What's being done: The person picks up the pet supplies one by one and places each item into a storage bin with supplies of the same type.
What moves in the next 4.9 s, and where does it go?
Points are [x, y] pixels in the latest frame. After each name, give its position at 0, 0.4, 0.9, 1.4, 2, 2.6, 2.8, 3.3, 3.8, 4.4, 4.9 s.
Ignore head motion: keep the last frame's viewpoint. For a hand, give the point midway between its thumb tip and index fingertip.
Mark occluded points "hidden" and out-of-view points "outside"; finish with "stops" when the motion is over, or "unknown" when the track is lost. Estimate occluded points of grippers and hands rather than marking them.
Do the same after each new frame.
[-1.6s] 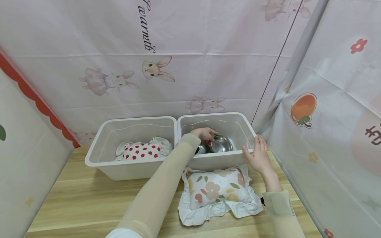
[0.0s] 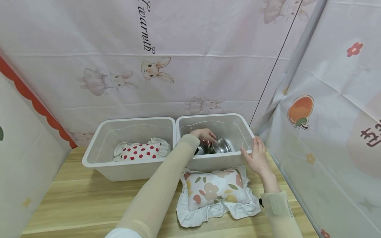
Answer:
left hand: [214, 141] [215, 140] [216, 140] [216, 138] [216, 139] [216, 139] [215, 139] [215, 137] [215, 137] [215, 129] [214, 122]

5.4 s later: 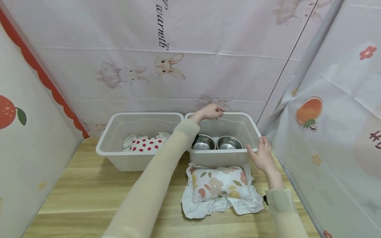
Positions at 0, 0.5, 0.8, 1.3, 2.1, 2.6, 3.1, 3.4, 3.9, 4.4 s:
left hand: [221, 113] [215, 110] [210, 111] [193, 110] [154, 121] [141, 131] [128, 139] [121, 143] [110, 145] [106, 147]

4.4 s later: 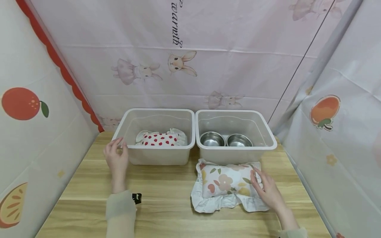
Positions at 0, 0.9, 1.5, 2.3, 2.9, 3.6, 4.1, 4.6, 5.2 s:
right hand: [250, 174] [247, 178] [245, 176] [243, 175] [243, 172] [242, 174] [242, 176] stops

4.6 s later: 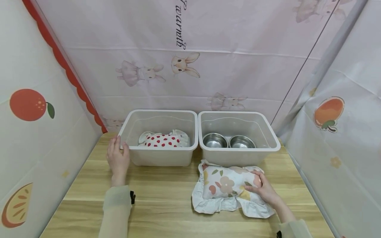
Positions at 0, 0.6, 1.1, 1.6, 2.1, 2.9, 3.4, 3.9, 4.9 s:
floral pillow with white ruffle: [232, 184] [231, 185] [232, 185] [233, 184] [233, 182] [232, 180] [231, 178] [231, 177] [230, 174]
right hand: [245, 178] [245, 179] [247, 179] [248, 177] [248, 175] [247, 171] [247, 170] [247, 168] [247, 163]

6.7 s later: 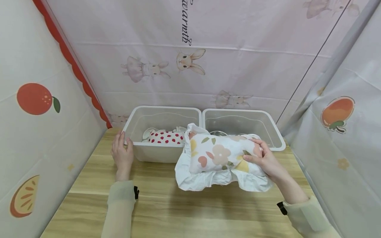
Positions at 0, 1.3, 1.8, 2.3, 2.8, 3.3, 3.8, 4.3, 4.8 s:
floral pillow with white ruffle: [225, 157] [210, 140] [206, 137] [200, 134] [198, 132] [194, 130] [191, 128] [188, 128] [186, 126]
right hand: [243, 148] [228, 133] [224, 130] [219, 127] [216, 125] [212, 122] [208, 120] [205, 120] [203, 119]

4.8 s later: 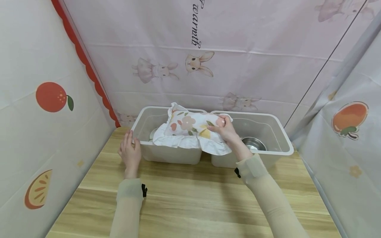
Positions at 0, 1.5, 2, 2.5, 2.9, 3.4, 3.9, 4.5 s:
floral pillow with white ruffle: [193, 128] [186, 127] [182, 127] [179, 127] [176, 127] [174, 127] [173, 127] [171, 130]
right hand: [210, 121] [201, 120] [196, 119] [194, 119] [190, 118] [188, 119] [185, 120] [182, 122]

